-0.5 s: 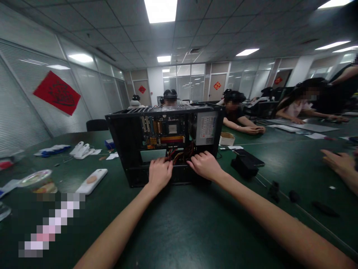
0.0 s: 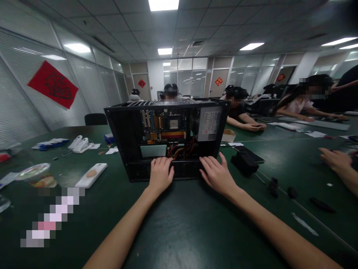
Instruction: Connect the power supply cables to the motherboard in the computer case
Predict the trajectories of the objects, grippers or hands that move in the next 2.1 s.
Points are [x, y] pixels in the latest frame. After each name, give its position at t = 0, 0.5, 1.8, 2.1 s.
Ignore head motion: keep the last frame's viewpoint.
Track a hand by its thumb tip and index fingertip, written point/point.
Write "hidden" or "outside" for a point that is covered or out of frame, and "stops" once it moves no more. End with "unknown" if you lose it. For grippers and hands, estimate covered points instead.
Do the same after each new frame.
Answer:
left hand: [173, 167]/[174, 161] [173, 168]/[174, 161] [175, 163]/[174, 163] [164, 154]/[165, 163]
right hand: [202, 170]/[198, 159] [202, 171]/[198, 160] [195, 169]/[193, 159] [186, 179]/[185, 166]

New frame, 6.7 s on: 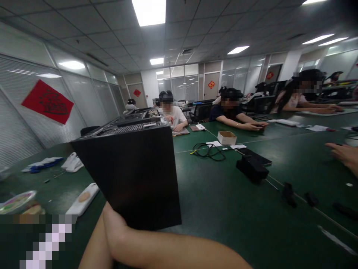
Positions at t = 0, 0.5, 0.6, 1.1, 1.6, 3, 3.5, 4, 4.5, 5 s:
black open computer case: [134, 168] [176, 155] [174, 153] [170, 148] [167, 146] stops
multicolored power cable bundle with connector: hidden hidden [157, 169] [157, 169] [157, 169] [170, 158] [168, 160] [171, 158] [167, 160] [166, 161]
right hand: [109, 233]/[96, 240] [150, 211]/[151, 197] [165, 201]/[162, 186] [187, 176]/[193, 174] [193, 166]/[199, 165] [161, 170]/[164, 171] [164, 153]/[165, 160] [175, 136]/[167, 151] [165, 147]/[168, 160] [163, 150]/[167, 161]

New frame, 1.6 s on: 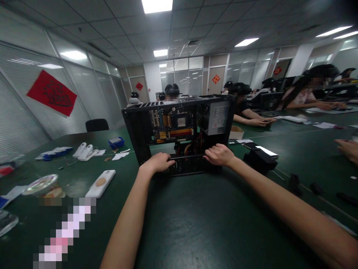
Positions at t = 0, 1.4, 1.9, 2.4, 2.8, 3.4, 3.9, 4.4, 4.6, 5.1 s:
multicolored power cable bundle with connector: [185, 148] [189, 144] [194, 143] [193, 143] [193, 144] [192, 144] [193, 143] [197, 141] [197, 141] [194, 142]
left hand: [174, 162]/[170, 163] [179, 170]/[174, 170] [180, 148]/[180, 151] [170, 153]/[175, 147] [178, 151]/[177, 144] [179, 150]/[177, 145] [180, 151]/[177, 145] [182, 157]/[182, 143] [182, 156]/[182, 141] [180, 151]/[177, 138]
right hand: [204, 156]/[209, 155] [173, 160]/[174, 161] [177, 143]/[177, 150] [188, 127]/[179, 141] [177, 137]/[180, 149] [176, 139]/[179, 151] [178, 138]/[179, 152] [179, 138]/[178, 153] [177, 136]/[177, 152] [179, 146]/[177, 150]

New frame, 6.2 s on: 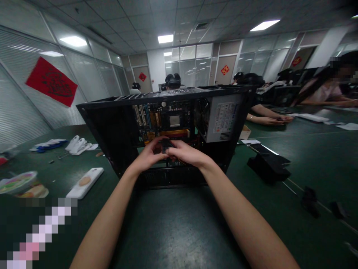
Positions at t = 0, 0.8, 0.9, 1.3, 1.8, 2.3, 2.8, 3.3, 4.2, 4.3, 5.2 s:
multicolored power cable bundle with connector: [172, 155] [172, 154] [171, 155] [172, 162] [170, 161] [173, 156] stops
left hand: [169, 156]/[168, 139] [161, 149]/[165, 136] [158, 148]/[165, 134] [161, 152]/[168, 144] [163, 150]/[168, 150] [168, 154]/[168, 161] [170, 156]/[169, 162] [171, 154]/[170, 161] [171, 153]/[172, 156] [170, 149]/[170, 158] [171, 147]/[171, 152]
right hand: [167, 153]/[165, 153] [170, 145]/[163, 141] [169, 146]/[160, 144] [164, 153]/[155, 150] [164, 152]/[158, 149] [177, 146]/[173, 146] [176, 148]/[174, 147] [175, 148]/[173, 146] [174, 147]/[172, 144] [175, 147]/[172, 144] [178, 146]/[175, 143]

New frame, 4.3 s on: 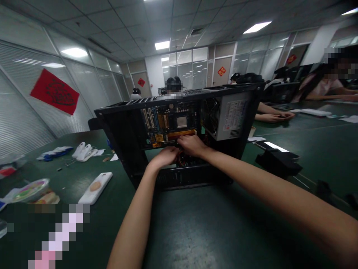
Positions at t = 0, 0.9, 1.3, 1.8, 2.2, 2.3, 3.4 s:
left hand: [178, 150]/[179, 158] [179, 148]/[178, 153] [178, 148]/[177, 153] [179, 147]/[178, 152] [179, 146]/[177, 149] stops
right hand: [183, 147]/[179, 144] [185, 146]/[182, 143] [187, 146]/[184, 144] [187, 142]/[185, 143] [187, 144]/[185, 143] [188, 144]/[186, 144] [190, 146]/[188, 147]

